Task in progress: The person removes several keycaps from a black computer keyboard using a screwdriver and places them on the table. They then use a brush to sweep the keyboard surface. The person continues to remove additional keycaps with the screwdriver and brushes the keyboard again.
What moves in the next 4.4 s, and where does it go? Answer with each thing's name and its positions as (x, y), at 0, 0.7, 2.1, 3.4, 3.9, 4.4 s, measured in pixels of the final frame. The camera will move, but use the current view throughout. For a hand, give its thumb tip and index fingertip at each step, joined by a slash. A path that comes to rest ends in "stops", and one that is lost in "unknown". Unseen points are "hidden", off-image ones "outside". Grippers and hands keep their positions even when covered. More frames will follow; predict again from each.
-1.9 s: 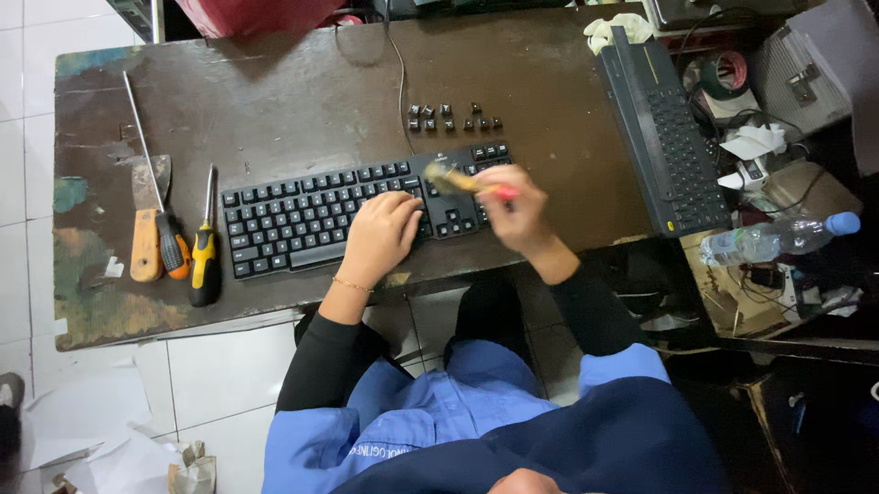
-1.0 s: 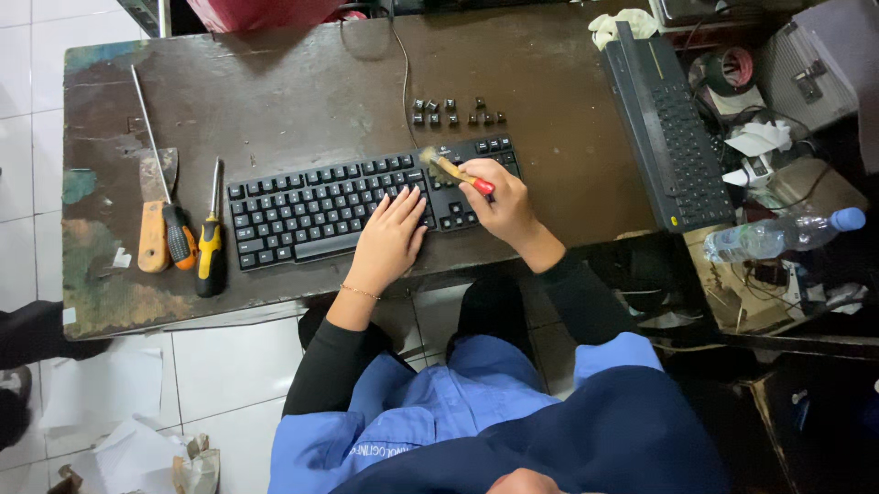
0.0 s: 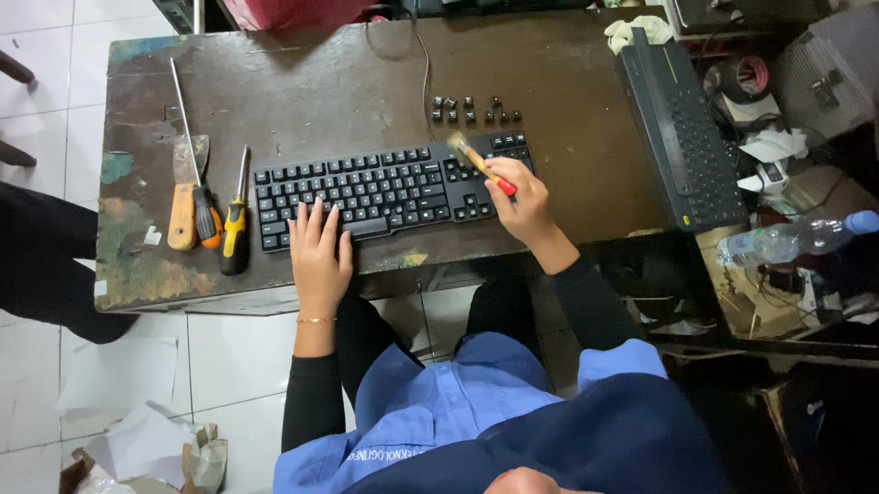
wooden paintbrush with red-tipped handle: (482, 165) (495, 147) (487, 153) (465, 176) (481, 163) (467, 178)
right hand: (484, 179)/(489, 172) (497, 176)/(501, 164) (495, 153)/(502, 142) (484, 203)/(476, 209) (492, 192)/(485, 201) (484, 201)/(478, 211)

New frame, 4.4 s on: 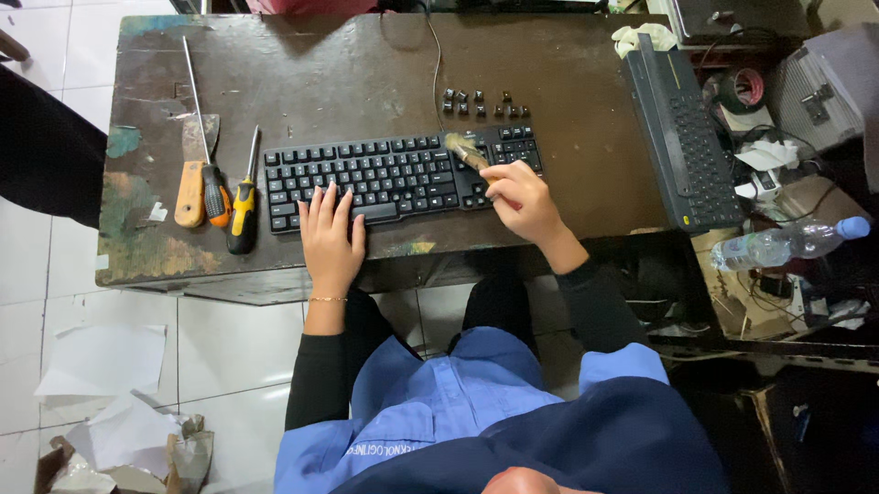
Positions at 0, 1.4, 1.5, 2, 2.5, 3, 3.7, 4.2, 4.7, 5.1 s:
wooden paintbrush with red-tipped handle: (481, 166) (496, 156) (502, 159) (485, 150) (481, 165) (508, 163) (510, 145) (520, 197) (519, 196) (512, 184)
left hand: (361, 215)/(350, 194) (362, 215)/(351, 194) (361, 214)/(350, 192) (360, 213)/(351, 192) (361, 215)/(352, 193) (362, 213)/(351, 194) (367, 212)/(353, 192) (444, 228)/(449, 202) stops
right hand: (496, 190)/(490, 199) (501, 184)/(504, 176) (510, 181)/(516, 175) (490, 173)/(494, 165) (487, 182)/(488, 174) (513, 178)/(518, 172) (508, 172)/(508, 165) (526, 205)/(533, 201) (521, 214)/(528, 205) (511, 215)/(517, 202)

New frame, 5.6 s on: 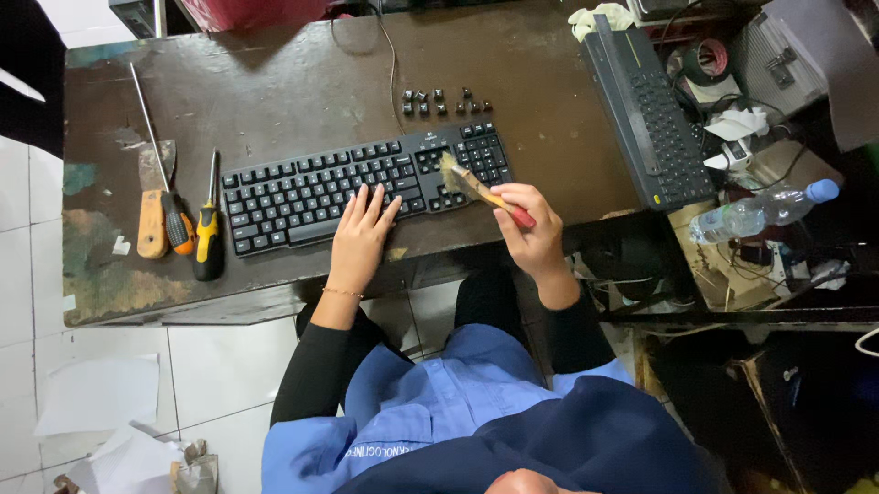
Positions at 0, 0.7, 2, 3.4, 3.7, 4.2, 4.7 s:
wooden paintbrush with red-tipped handle: (486, 193) (474, 200) (477, 196) (466, 145) (438, 151) (452, 140) (455, 124)
left hand: (393, 224)/(400, 199) (394, 222)/(399, 201) (400, 220)/(398, 198) (352, 214)/(345, 193) (347, 214)/(343, 195) stops
right hand: (497, 209)/(502, 200) (474, 215)/(478, 204) (485, 208)/(491, 200) (474, 162)/(481, 150) (441, 171)/(445, 157) (457, 160)/(462, 147) (457, 148)/(460, 137)

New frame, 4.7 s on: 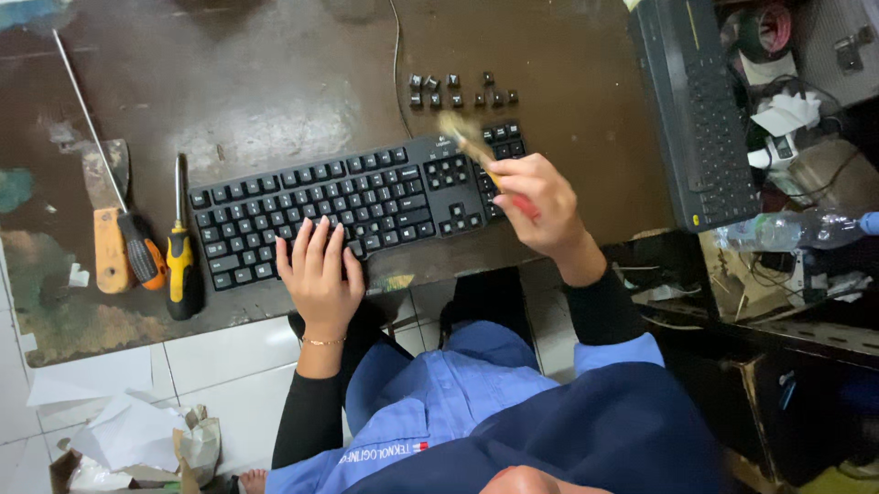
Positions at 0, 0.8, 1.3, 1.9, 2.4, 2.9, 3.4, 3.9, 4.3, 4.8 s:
wooden paintbrush with red-tipped handle: (490, 166) (484, 152) (492, 181) (496, 170) (498, 155) (485, 140) (468, 132) (474, 143) (476, 180) (506, 166)
left hand: (344, 247)/(341, 227) (345, 248)/(342, 228) (433, 208)/(431, 174) (393, 229)/(388, 199) (378, 257)/(371, 230) (375, 254)/(371, 228) (373, 253)/(369, 228) (373, 255)/(368, 229) (373, 257)/(368, 232) (469, 234)/(446, 183)
right hand: (490, 198)/(496, 185) (486, 198)/(487, 187) (498, 196)/(505, 186) (507, 200)/(511, 186) (504, 169)/(509, 154) (500, 162)/(502, 145) (485, 164)/(489, 150) (485, 175)/(492, 161) (477, 194)/(485, 183) (511, 174)/(524, 167)

